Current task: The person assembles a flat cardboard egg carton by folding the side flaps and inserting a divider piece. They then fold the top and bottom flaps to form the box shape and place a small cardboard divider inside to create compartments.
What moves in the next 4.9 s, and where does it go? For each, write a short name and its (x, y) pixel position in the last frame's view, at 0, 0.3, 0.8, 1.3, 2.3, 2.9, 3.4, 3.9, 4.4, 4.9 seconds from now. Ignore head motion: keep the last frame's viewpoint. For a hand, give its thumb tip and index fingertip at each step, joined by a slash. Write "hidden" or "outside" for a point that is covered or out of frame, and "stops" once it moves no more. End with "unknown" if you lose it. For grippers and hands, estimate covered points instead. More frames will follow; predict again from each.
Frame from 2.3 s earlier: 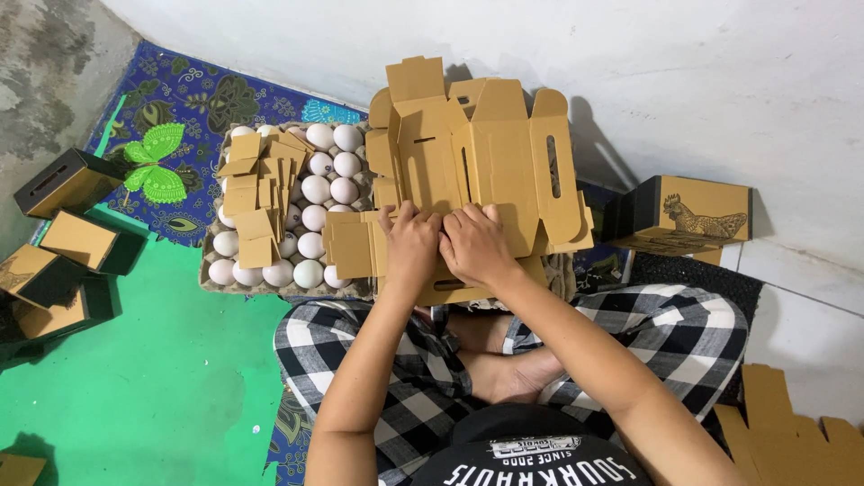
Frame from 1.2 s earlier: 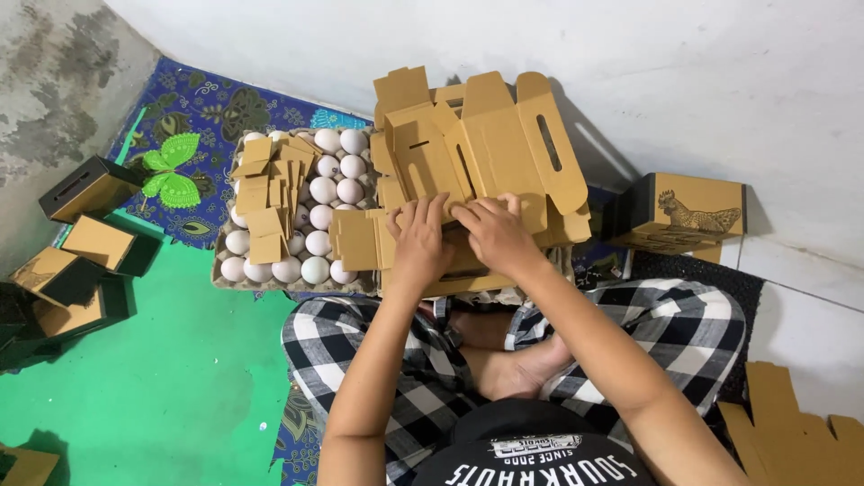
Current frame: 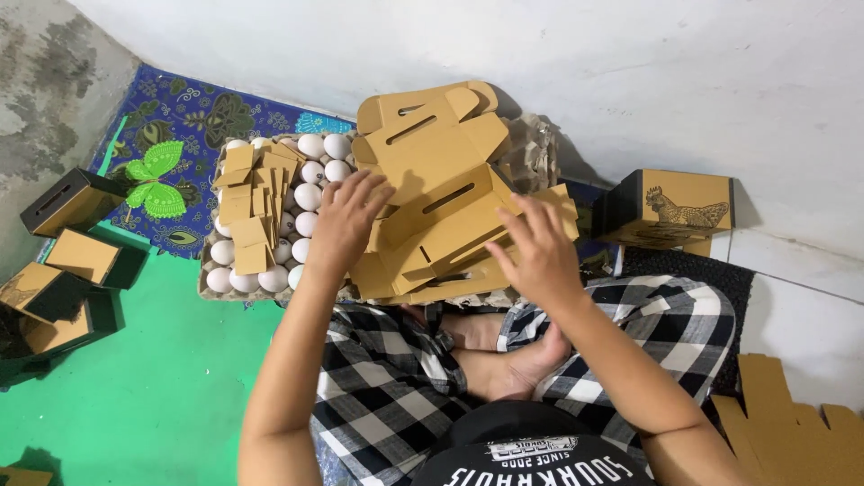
brown cardboard egg box with handle lid: (435, 209) (436, 207) (427, 206) (434, 192) (439, 175) (441, 172) (440, 172) (440, 173) (440, 169) (441, 165)
left hand: (363, 214)/(391, 191) (397, 197)/(416, 184) (386, 218)/(409, 213) (424, 243)/(414, 242) (445, 223)/(450, 218) (456, 218)/(459, 215) (457, 218)/(458, 212) (421, 203)/(433, 179) (452, 227)/(449, 204) (456, 219)/(456, 203)
right hand: (491, 236)/(496, 209) (484, 252)/(480, 222) (480, 197)/(487, 180) (498, 234)/(483, 219) (485, 219)/(489, 219) (482, 214)/(484, 215) (489, 298)/(475, 207) (475, 234)/(498, 234) (474, 207)/(503, 217) (474, 204)/(501, 217)

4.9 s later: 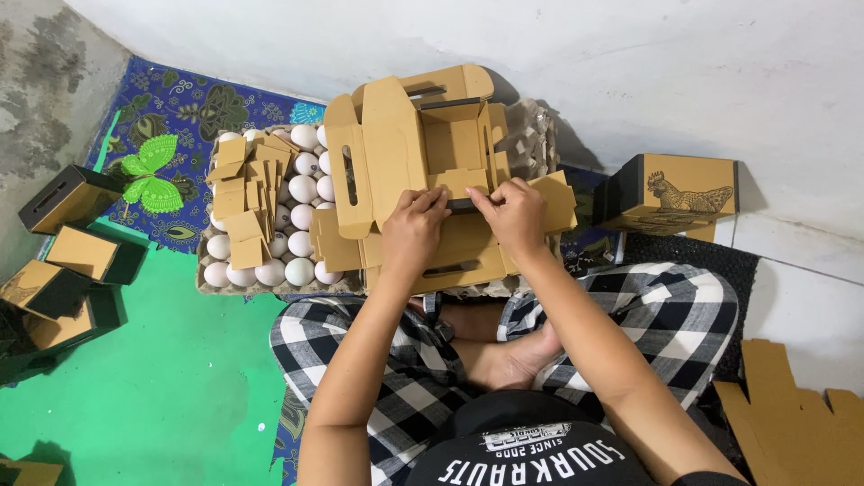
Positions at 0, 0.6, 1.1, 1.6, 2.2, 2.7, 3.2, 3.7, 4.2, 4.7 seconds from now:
brown cardboard egg box with handle lid: (432, 154) (432, 154) (432, 156) (429, 154) (429, 155) (445, 152) (435, 160) (428, 149) (436, 175) (442, 175)
left hand: (449, 210)/(448, 194) (445, 208)/(443, 198) (445, 208)/(442, 205) (452, 208)/(442, 209) (449, 201)/(441, 209) (449, 253)/(426, 243) (439, 219)/(388, 212) (376, 182)/(369, 151) (349, 213)/(377, 167) (373, 217)/(387, 167)
right hand: (468, 194)/(495, 206) (449, 204)/(458, 193) (450, 201)/(462, 202) (448, 196)/(463, 206) (451, 195)/(467, 209) (465, 207)/(461, 179) (523, 92)/(494, 85) (506, 135)/(475, 120) (499, 190)/(482, 154) (503, 187)/(489, 146)

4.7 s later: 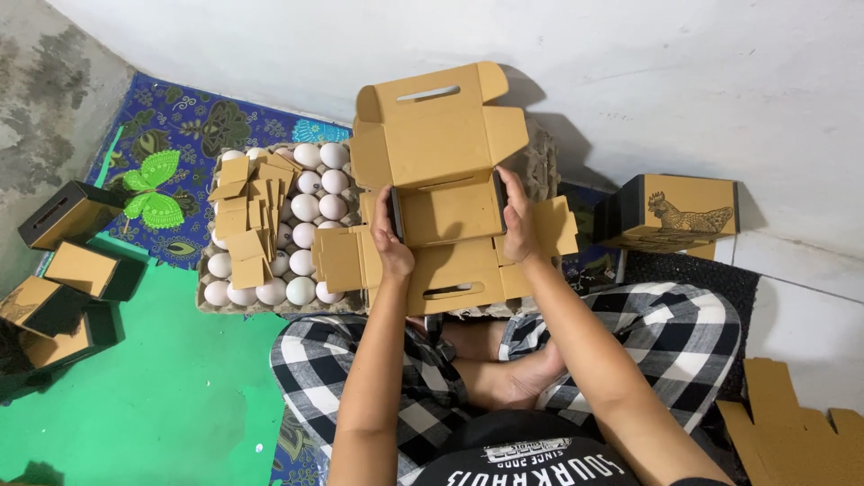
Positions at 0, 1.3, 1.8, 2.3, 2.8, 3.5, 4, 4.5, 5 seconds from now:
brown cardboard egg box with handle lid: (445, 192) (448, 192) (449, 185) (452, 190) (450, 186) (457, 191) (531, 191) (541, 197) (533, 198)
left hand: (376, 232)/(391, 183) (376, 238)/(390, 180) (370, 228)/(379, 180) (416, 216)/(397, 180) (394, 210)/(392, 175) (433, 214)/(398, 188) (503, 212)/(473, 183) (507, 219)/(481, 188) (501, 221)/(474, 191)
right hand: (506, 205)/(493, 164) (519, 202)/(504, 159) (526, 195)/(510, 154) (497, 207)/(509, 159) (499, 202)/(501, 162) (532, 179)/(509, 160) (635, 177)/(675, 167) (675, 195)/(726, 227) (684, 203)/(718, 228)

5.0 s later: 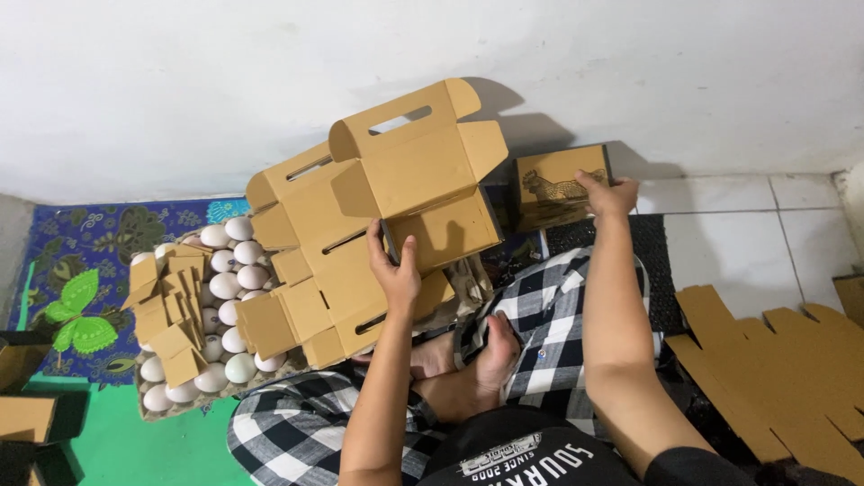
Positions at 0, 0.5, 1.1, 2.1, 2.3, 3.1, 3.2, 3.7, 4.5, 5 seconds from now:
brown cardboard egg box with handle lid: (431, 209) (380, 213) (344, 231) (340, 230) (340, 230) (327, 239) (325, 238) (311, 244) (295, 240) (295, 240)
closed black and brown box with hen print: (560, 182) (476, 135) hidden hidden hidden hidden hidden hidden hidden hidden
long slotted cardboard divider: hidden hidden hidden hidden hidden (181, 325) (181, 324) (192, 332) (352, 232) (349, 242)
left hand: (412, 238)/(379, 218) (362, 246)/(327, 228) (315, 257)/(294, 240) (270, 286)/(272, 243) (270, 287)/(264, 248) (230, 342)/(164, 363) (228, 343)/(167, 360) (235, 356)/(186, 361) (343, 265)/(334, 250) (331, 263)/(337, 257)
right hand: (575, 170)/(614, 181) (496, 132)/(528, 134) (387, 174)/(395, 170) (427, 170)/(397, 163) (420, 173)/(411, 159) (355, 237)/(352, 230) (356, 236)/(354, 230) (355, 235)/(355, 227) (370, 243)/(380, 242) (368, 250)/(374, 239)

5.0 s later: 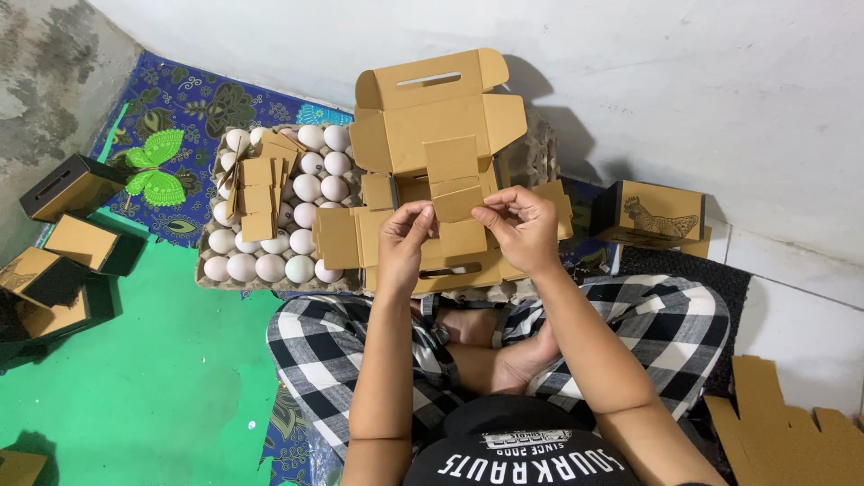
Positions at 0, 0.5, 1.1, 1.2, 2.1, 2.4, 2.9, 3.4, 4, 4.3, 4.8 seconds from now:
long slotted cardboard divider: (455, 196) (419, 192) (430, 201) (445, 205) (374, 189) (418, 190) (458, 174) (448, 184) (449, 191) stops
short slotted cardboard divider: (458, 200) (494, 193) (460, 274) stops
short slotted cardboard divider: hidden (495, 197) (481, 283) stops
left hand: (429, 210)/(435, 206) (398, 207)/(401, 205) (412, 217)/(412, 214) (429, 223)/(429, 220) (363, 213)/(361, 211) (412, 217)/(409, 215) (381, 210)/(370, 196) (413, 211)/(396, 179) (418, 205)/(423, 196) (416, 203)/(422, 195) (425, 205)/(428, 198)
right hand: (473, 211)/(482, 203) (503, 196)/(514, 195) (467, 219)/(474, 203) (467, 212)/(475, 199) (480, 230)/(476, 220) (459, 217)/(463, 204) (507, 171)/(500, 171) (488, 172)/(484, 178) (493, 176)/(490, 185) (492, 184)/(490, 188) (492, 186)/(492, 192)

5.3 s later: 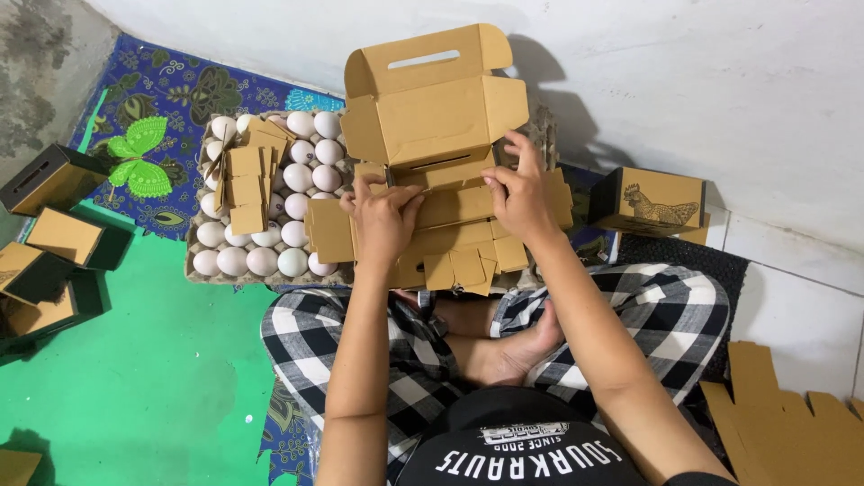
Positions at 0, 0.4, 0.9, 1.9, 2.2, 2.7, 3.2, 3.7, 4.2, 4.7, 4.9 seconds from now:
short slotted cardboard divider: (454, 269) (454, 269) (454, 269) (454, 269) (454, 269) (454, 266) (457, 187) (465, 167) (459, 171) stops
right hand: (487, 172)/(483, 174) (487, 167)/(480, 168) (484, 168)/(478, 170) (488, 172)/(483, 152) (459, 254)/(455, 240) (461, 285)/(460, 245) (485, 194)/(476, 185) (476, 180)/(474, 158) (471, 189)/(465, 173) stops

